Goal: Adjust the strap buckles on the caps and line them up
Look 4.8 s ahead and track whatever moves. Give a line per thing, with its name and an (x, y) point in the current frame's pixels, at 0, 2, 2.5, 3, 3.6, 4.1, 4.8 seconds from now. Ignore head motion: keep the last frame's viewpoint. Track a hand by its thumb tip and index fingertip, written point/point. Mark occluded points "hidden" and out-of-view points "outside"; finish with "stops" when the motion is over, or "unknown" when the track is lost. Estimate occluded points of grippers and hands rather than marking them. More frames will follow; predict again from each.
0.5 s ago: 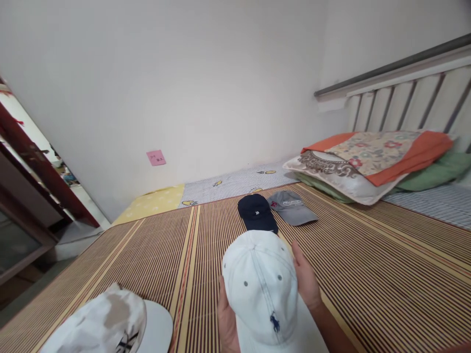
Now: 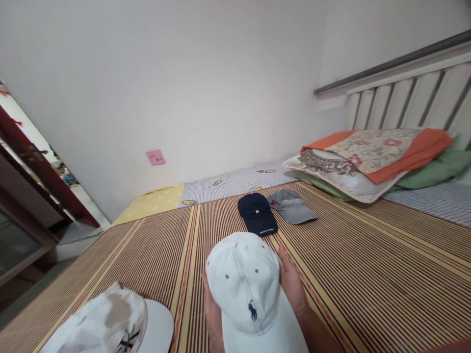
white cap with navy polo logo: (247, 291) (297, 274) (282, 278) (230, 261) (215, 221) (219, 220) (219, 223)
right hand: (274, 244)/(253, 245) (323, 230)/(293, 228) (321, 231)/(285, 230) (286, 233)/(269, 241) (272, 243)/(269, 247) (271, 243)/(266, 249) (265, 248)/(262, 254)

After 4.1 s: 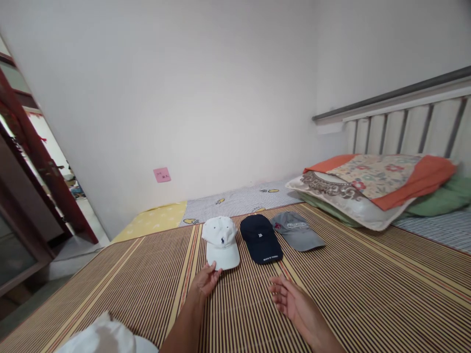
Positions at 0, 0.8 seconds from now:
left hand: (217, 262)/(215, 258) (220, 279)/(215, 261)

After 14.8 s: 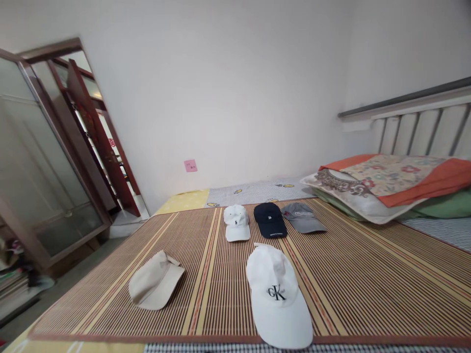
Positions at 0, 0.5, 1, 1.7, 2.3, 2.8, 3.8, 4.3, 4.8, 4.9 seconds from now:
white cap with CK logo: (277, 291) (277, 291) (277, 291) (277, 291) (272, 289) (270, 288) (270, 285) (269, 288) (260, 282) (259, 282)

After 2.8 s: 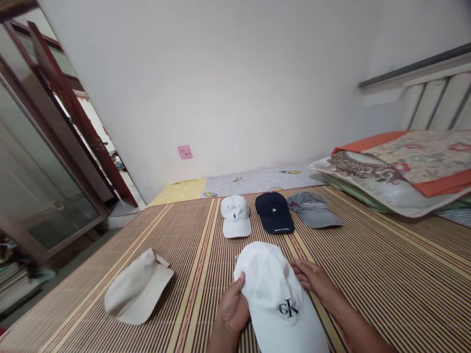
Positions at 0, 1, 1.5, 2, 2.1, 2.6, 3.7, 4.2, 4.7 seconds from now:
white cap with CK logo: (274, 294) (274, 295) (273, 296) (261, 293) (261, 293) (260, 275) (276, 297) stops
left hand: (246, 273)/(255, 267) (245, 271)/(266, 270) (232, 266)/(249, 258) (226, 265)/(239, 257) (226, 264)/(236, 257) (219, 264)/(223, 254) (235, 280)/(239, 270) (255, 308)/(263, 288) (252, 298)/(255, 298)
right hand: (293, 260)/(290, 264) (291, 260)/(274, 263) (293, 258)/(274, 259) (284, 280)/(273, 275) (283, 286)/(271, 279) (291, 276)/(282, 269) (303, 257)/(297, 255) (283, 306)/(273, 286) (293, 327)/(279, 317)

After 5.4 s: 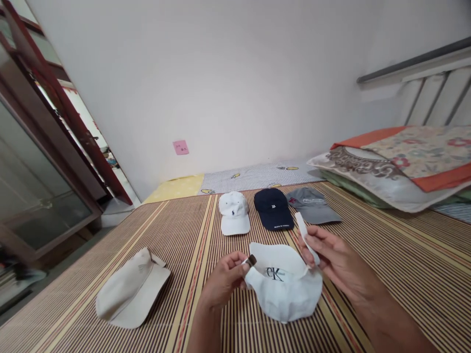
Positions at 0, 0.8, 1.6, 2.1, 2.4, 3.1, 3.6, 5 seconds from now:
white cap with CK logo: (283, 283) (282, 279) (282, 283) (285, 284) (286, 283) (290, 281) (289, 279) (289, 294)
left hand: (251, 264)/(248, 266) (252, 261)/(245, 266) (251, 259)/(248, 266) (252, 265)/(248, 268) (253, 263)/(249, 270) (257, 268)/(258, 273) stops
right hand: (304, 236)/(302, 237) (297, 255)/(290, 255) (296, 284)/(282, 269) (302, 279)/(287, 261) (304, 277)/(288, 263) (294, 273)/(297, 275) (290, 258)/(294, 265) (280, 251)/(280, 255)

